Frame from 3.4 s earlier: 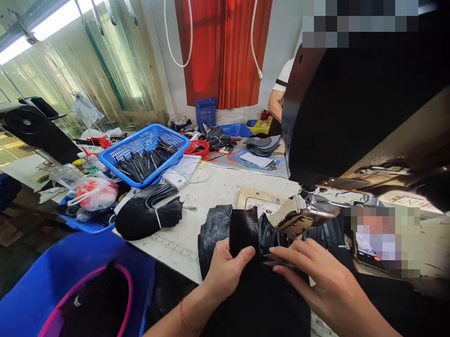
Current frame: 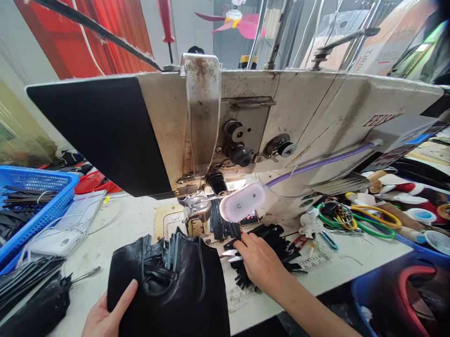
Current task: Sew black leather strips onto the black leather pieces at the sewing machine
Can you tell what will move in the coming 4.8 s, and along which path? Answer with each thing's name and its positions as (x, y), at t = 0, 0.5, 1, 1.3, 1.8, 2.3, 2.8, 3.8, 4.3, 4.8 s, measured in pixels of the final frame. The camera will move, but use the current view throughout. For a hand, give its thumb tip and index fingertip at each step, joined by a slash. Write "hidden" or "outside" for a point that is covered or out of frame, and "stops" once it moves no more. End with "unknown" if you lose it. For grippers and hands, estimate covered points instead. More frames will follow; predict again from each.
black leather piece: hidden (170, 308) (172, 305) (172, 305) outside outside (166, 331) outside outside outside
teal-handled thread snips: (233, 256) (215, 240) (216, 239) (220, 238) (192, 280) (174, 286) (216, 267) outside (182, 281) (177, 262)
right hand: (250, 252)/(240, 253) (221, 227)/(222, 233) (224, 225)/(222, 230) (230, 223)/(216, 222) (175, 283)/(171, 288) (162, 283)/(159, 292) (203, 263)/(207, 275) (164, 300)/(147, 296) (157, 289)/(166, 288) (149, 279)/(168, 280)

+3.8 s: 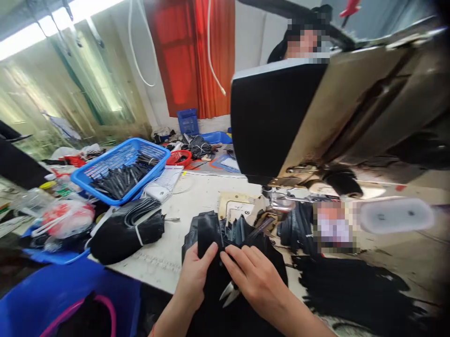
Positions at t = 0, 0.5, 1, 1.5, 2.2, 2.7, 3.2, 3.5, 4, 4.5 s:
black leather piece: (225, 295) (222, 294) (221, 295) (222, 296) (222, 295) (226, 293) (229, 298) (224, 303) (218, 304) (218, 302)
teal-handled thread snips: (231, 293) (253, 262) (253, 243) (248, 243) (244, 239) (244, 242) (252, 246) (269, 252) (227, 260) (228, 259)
narrow black leather strip: hidden (230, 255) (232, 248) (235, 245) (233, 244) (244, 221) (208, 216) (200, 234) stops
left hand: (219, 242)/(220, 238) (220, 254)/(217, 243) (216, 252)/(217, 245) (216, 252)/(218, 244) (218, 253)/(219, 245) (223, 258)/(224, 253) (204, 282)/(213, 288) (203, 280)/(212, 283) (205, 276)/(213, 281) (207, 267)/(211, 278)
right hand: (240, 267)/(223, 256) (230, 255)/(234, 259) (228, 244)/(238, 254) (223, 247)/(230, 244) (220, 250)/(228, 250) (223, 259)/(230, 256) (239, 256)/(243, 262) (256, 258)/(262, 250) (228, 264)/(221, 252) (222, 261)/(222, 258)

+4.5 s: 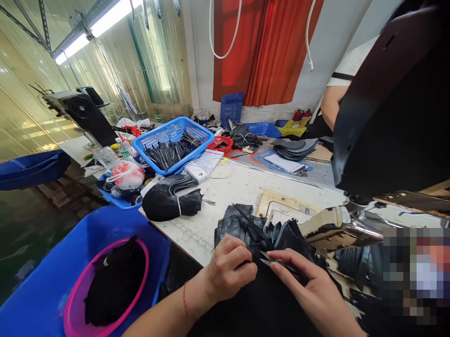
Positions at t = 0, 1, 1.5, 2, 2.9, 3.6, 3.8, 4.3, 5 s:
black leather piece: (264, 300) (270, 305) (278, 304) (272, 298) (263, 276) (256, 279) (263, 279) stops
teal-handled thread snips: (276, 262) (272, 259) (279, 253) (280, 251) (252, 214) (247, 212) (260, 212) (253, 212) (260, 212)
narrow black leather strip: (250, 225) (249, 227) (254, 227) (257, 231) hidden hidden hidden hidden hidden
left hand: (253, 261)/(256, 273) (256, 265)/(257, 279) (259, 266)/(259, 282) (251, 257)/(258, 264) (240, 217)/(226, 210) (239, 217)/(237, 210) (238, 213)/(238, 207) (243, 217)/(243, 210) (253, 211)/(251, 211)
right hand: (270, 262)/(266, 257) (266, 257)/(267, 258) (272, 252)/(274, 256) (276, 254)/(272, 240) (238, 216)/(242, 225) (239, 212)/(239, 212) (246, 211)/(245, 211) (241, 215)/(241, 216) (248, 211)/(250, 219)

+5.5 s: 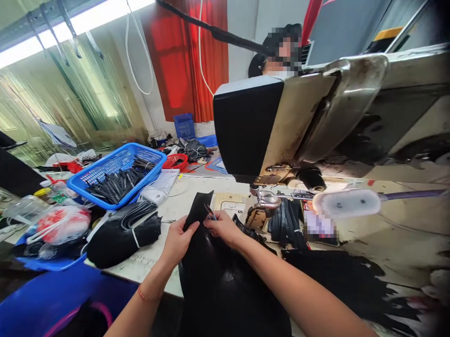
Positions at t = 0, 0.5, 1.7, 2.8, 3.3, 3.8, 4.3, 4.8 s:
black leather piece: (219, 279) (207, 289) (188, 286) (188, 282) stops
teal-handled thread snips: (212, 214) (299, 251) (208, 226) (204, 224) (204, 225) (203, 226) (208, 224) (209, 226)
narrow black leather strip: hidden hidden (212, 222) (205, 216) (205, 214) (204, 215) (208, 216) (209, 219)
left hand: (201, 220)/(201, 218) (186, 237)/(188, 237) (176, 243)/(183, 241) (180, 244)/(183, 240) (182, 244)/(185, 238) (185, 245)/(185, 238) (181, 242)/(185, 237) (185, 244)/(186, 239)
right hand: (198, 217)/(200, 220) (279, 248)/(278, 252) (188, 235)/(201, 236) (184, 238)/(193, 235) (186, 238)/(192, 235) (186, 240)/(192, 237) (188, 235)/(195, 234) (187, 239)/(196, 238)

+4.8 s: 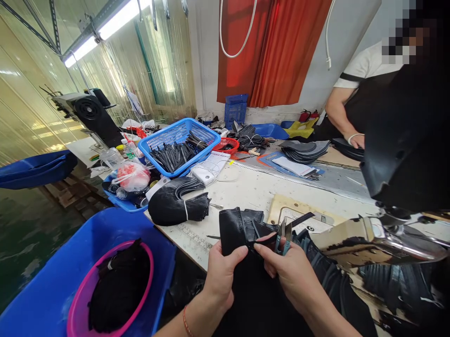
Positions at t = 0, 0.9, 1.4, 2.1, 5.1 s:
black leather piece: (253, 292) (248, 288) (250, 288) (260, 274) (342, 322)
teal-handled thread snips: (283, 238) (329, 267) hidden hidden hidden
narrow black leather strip: (285, 229) (250, 236) (250, 237) (265, 243) (376, 294)
left hand: (249, 246)/(245, 238) (230, 248)/(226, 242) (230, 249)/(227, 244) (240, 244)/(239, 240) (356, 303)/(350, 287)
right hand: (252, 241)/(257, 241) (317, 269)/(321, 253) (314, 278)/(311, 264) unknown

